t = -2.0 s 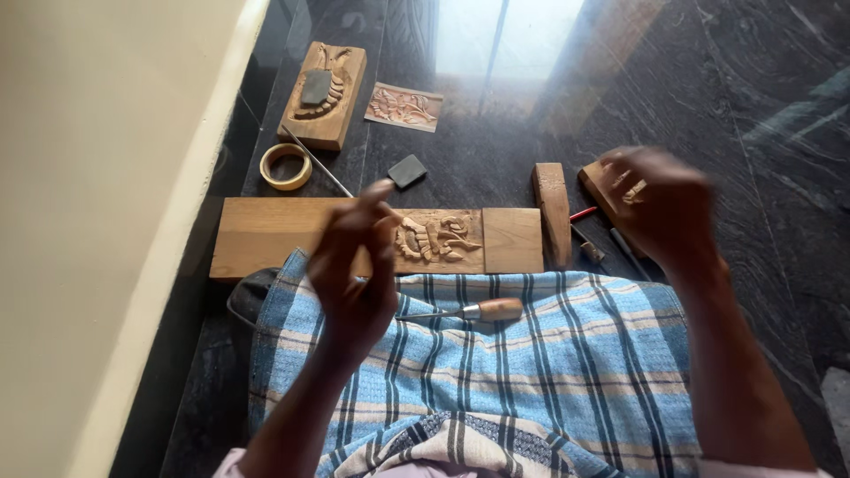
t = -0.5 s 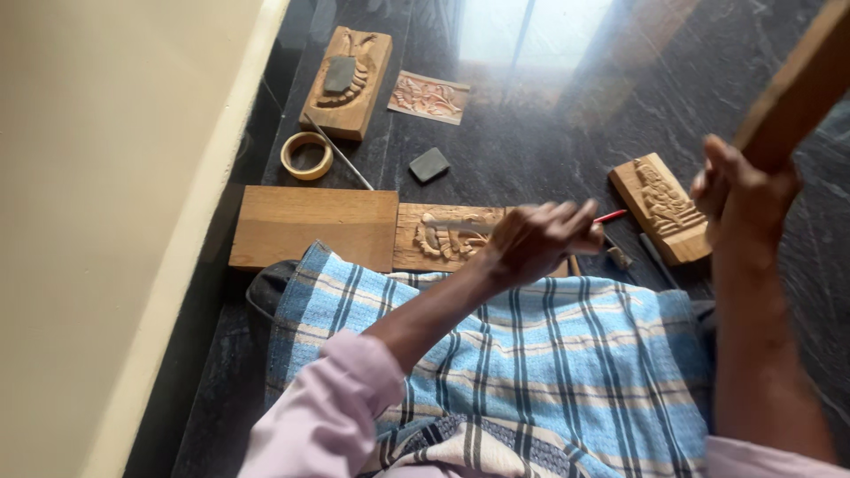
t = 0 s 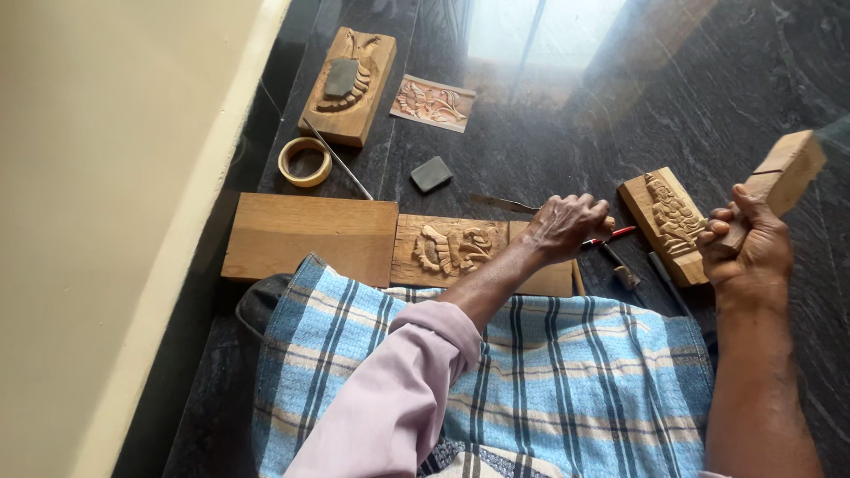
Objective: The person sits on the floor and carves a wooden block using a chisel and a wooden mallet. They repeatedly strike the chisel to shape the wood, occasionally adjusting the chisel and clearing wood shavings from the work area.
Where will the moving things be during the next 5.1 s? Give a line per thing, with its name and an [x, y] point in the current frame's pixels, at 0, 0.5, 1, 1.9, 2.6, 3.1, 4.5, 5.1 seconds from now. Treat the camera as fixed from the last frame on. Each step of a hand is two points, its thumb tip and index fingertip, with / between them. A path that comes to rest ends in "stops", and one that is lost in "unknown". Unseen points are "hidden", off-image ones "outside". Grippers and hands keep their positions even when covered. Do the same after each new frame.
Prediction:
wooden-handled chisel: [545, 212] [556, 212] [551, 217] [546, 208] [538, 209] [565, 209] [540, 205] [539, 206]
wooden block mallet: [768, 190] [741, 182] [746, 164] [644, 195] [668, 196] [699, 187] [677, 191] [675, 194]
left hand: [609, 232]/[591, 221] [634, 222]/[614, 199] [633, 221]/[603, 207] [605, 184]/[591, 199] [594, 186]/[583, 200] [635, 193]/[615, 199] [592, 183]/[585, 193] [589, 184]/[585, 191]
right hand: [739, 190]/[738, 199] [722, 184]/[718, 199] [701, 188]/[712, 194] [618, 240]/[672, 194] [625, 246]/[664, 196] [646, 221]/[690, 198] [628, 230]/[675, 198] [622, 224]/[665, 199]

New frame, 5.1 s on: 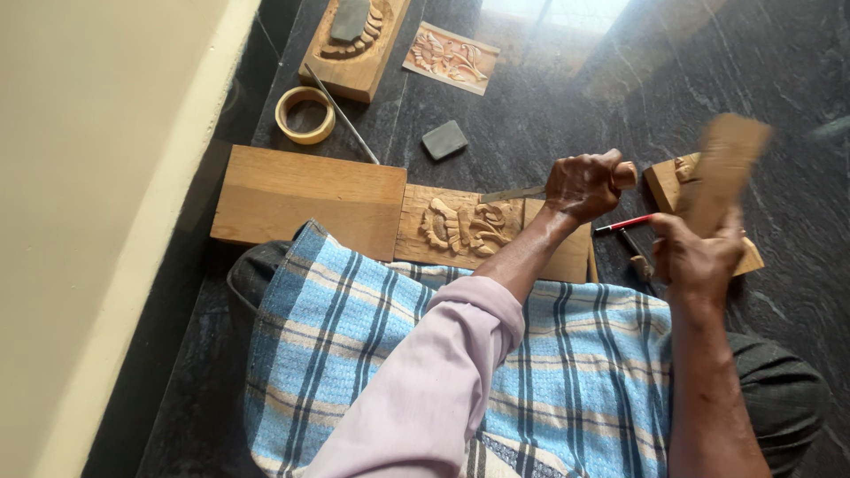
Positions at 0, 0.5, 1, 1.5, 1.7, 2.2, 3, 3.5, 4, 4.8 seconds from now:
wooden-handled chisel: [558, 187] [534, 193] [564, 190] [559, 186] [562, 186] [558, 186] [556, 186] [554, 187] [551, 187] [568, 186]
wooden block mallet: [715, 189] [650, 203] [759, 182] [670, 185] [749, 170] [781, 169] [662, 185] [761, 185] [668, 187] [737, 168]
left hand: [617, 169]/[610, 176] [600, 170]/[584, 191] [633, 170]/[618, 186] [619, 170]/[614, 177] [621, 159]/[613, 182] [619, 162]/[610, 177] [622, 167]/[610, 176] [611, 174]/[610, 176] [607, 177]/[608, 176] [631, 162]/[621, 175]
right hand: [652, 216]/[700, 192] [627, 238]/[675, 191] [692, 208]/[742, 190] [645, 230]/[700, 177] [677, 214]/[754, 181] [708, 208]/[777, 187] [653, 226]/[698, 182] [684, 204]/[732, 189] [636, 227]/[681, 191] [677, 204]/[738, 168]

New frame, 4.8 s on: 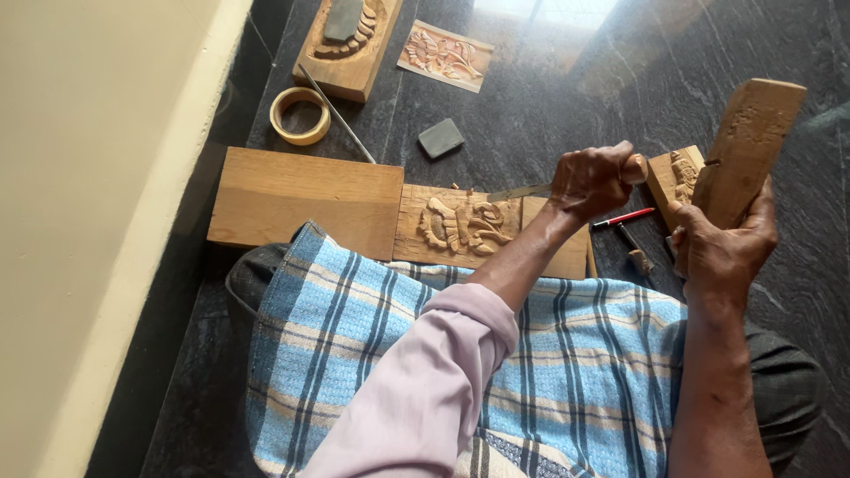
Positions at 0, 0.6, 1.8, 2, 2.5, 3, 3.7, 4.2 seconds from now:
wooden-handled chisel: [566, 183] [558, 182] [557, 183] [558, 186] [554, 186] [549, 185] [539, 193] [559, 181]
wooden block mallet: [737, 165] [741, 161] [667, 171] [733, 158] [723, 172] [654, 189] [708, 174] [731, 162]
left hand: [629, 159]/[619, 172] [623, 153]/[612, 167] [622, 159]/[607, 176] [614, 164]/[608, 174] [609, 172]/[607, 178] [611, 160]/[603, 173] [599, 183]/[594, 189] [627, 153]/[610, 171]
right hand: [676, 201]/[738, 165] [678, 204]/[742, 167] [646, 212]/[693, 160] [646, 208]/[701, 156] [667, 211]/[725, 172] [644, 231]/[691, 181] [650, 218]/[703, 184] [677, 193]/[720, 176]

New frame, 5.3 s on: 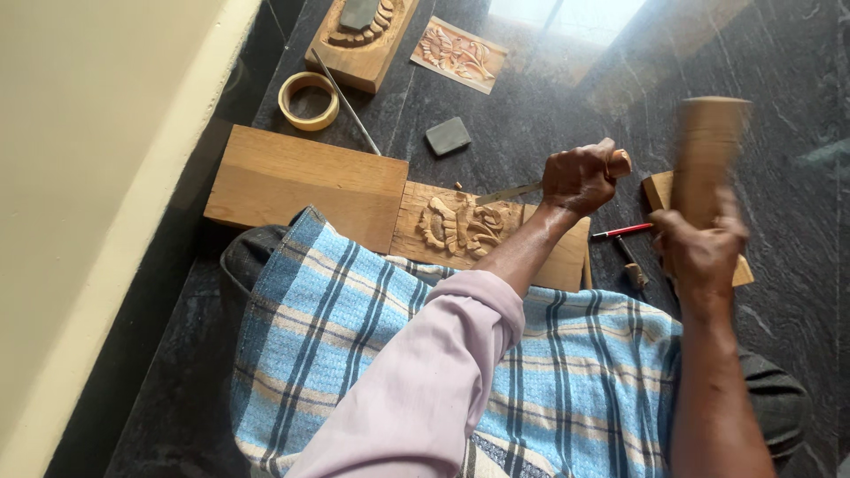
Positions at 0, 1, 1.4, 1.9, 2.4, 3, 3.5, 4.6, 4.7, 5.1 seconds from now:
wooden-handled chisel: [552, 183] [524, 188] [567, 195] [554, 190] [549, 191] [549, 198] [546, 211] [549, 192] stops
wooden block mallet: [703, 173] [685, 187] [747, 189] [739, 179] [749, 175] [722, 183] [695, 221] [730, 202] [751, 201] [730, 204]
left hand: [609, 157]/[606, 163] [589, 165]/[576, 181] [635, 177]/[628, 194] [618, 170]/[606, 182] [609, 172]/[604, 177] [611, 180]/[603, 190] [617, 207]/[598, 215] [618, 173]/[604, 185] stops
right hand: [648, 215]/[676, 177] [640, 224]/[672, 197] [690, 217]/[733, 195] [679, 218]/[744, 183] [683, 220]/[745, 193] [643, 230]/[695, 188] [639, 256]/[699, 233] [667, 233]/[718, 211] [676, 233]/[743, 215] [640, 232]/[678, 207]

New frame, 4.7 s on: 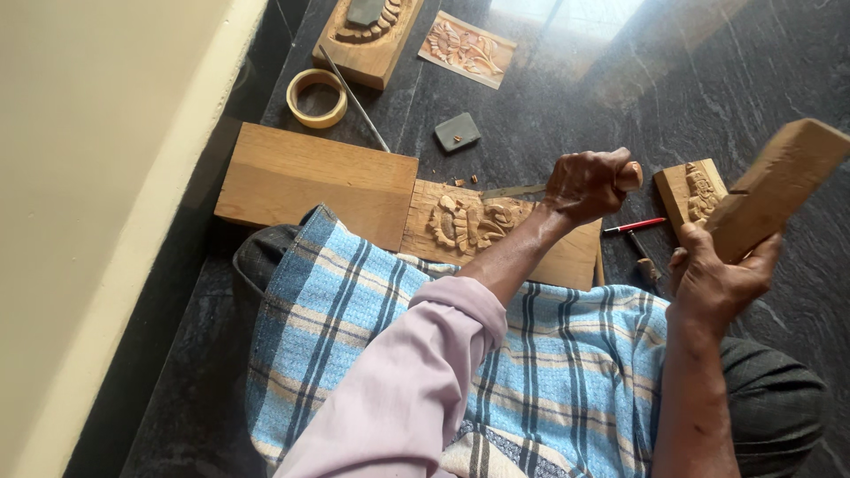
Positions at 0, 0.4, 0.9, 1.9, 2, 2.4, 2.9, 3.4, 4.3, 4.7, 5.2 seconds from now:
wooden-handled chisel: [560, 186] [561, 185] [553, 190] [562, 195] [562, 194] [557, 198] [551, 197] [575, 191] [553, 193] [551, 194] [526, 190]
wooden block mallet: [768, 194] [745, 198] [702, 194] [779, 200] [785, 199] [706, 204] [737, 213] [777, 206] [697, 198] [744, 199] [632, 200]
left hand: [628, 166]/[615, 179] [626, 164]/[617, 175] [624, 174]/[610, 189] [629, 176]/[618, 190] [629, 178]/[618, 190] [632, 185]/[614, 195] [618, 183]/[605, 196] [649, 176]/[631, 192] [622, 176]/[613, 189] [618, 178]/[605, 194] [607, 180]/[589, 196]
right hand: [688, 228]/[759, 208] [652, 227]/[691, 201] [651, 227]/[693, 200] [713, 212]/[729, 217] [715, 213]/[732, 217] [652, 242]/[706, 218] [647, 245]/[702, 210] [699, 233]/[723, 228] [646, 233]/[691, 212] [663, 229]/[710, 217] [613, 246]/[653, 203]

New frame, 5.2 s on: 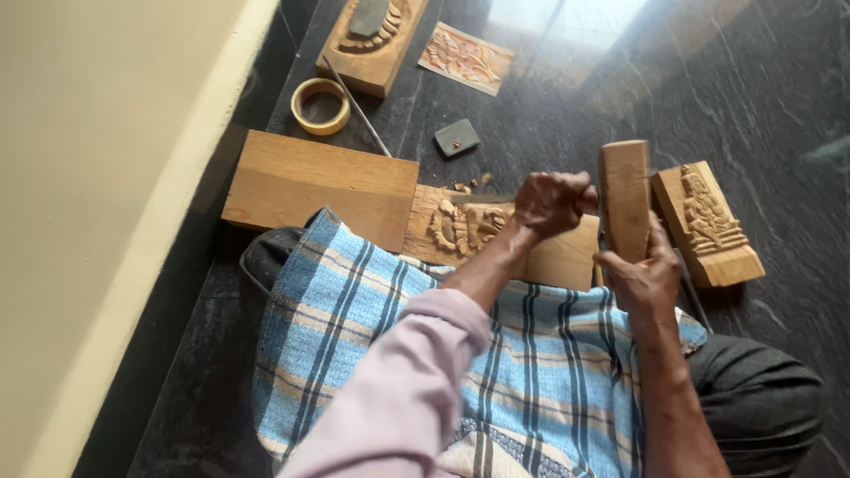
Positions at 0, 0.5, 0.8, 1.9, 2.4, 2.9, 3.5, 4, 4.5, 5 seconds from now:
wooden-handled chisel: [525, 199] [546, 197] [552, 196] [549, 195] [543, 198] [543, 197] [536, 195] stops
wooden block mallet: [627, 207] [752, 200] [761, 198] [677, 198] [642, 215] [641, 208] [632, 208] [635, 209] [665, 202] [674, 199]
left hand: [603, 188]/[586, 204] [615, 176]/[597, 194] [619, 175]/[603, 191] [611, 176]/[601, 189] [610, 180]/[597, 193] [608, 180]/[599, 191] [596, 178]/[589, 190] [598, 181]/[587, 194] [593, 176]/[586, 189] [591, 181]/[582, 192]
right hand: [610, 252]/[648, 210] [678, 228]/[726, 209] [679, 231]/[745, 208] [632, 238]/[685, 203] [611, 255]/[659, 217] [617, 250]/[671, 213] [608, 251]/[658, 215] [608, 253]/[662, 217] [607, 248]/[652, 208] [616, 242]/[674, 211]

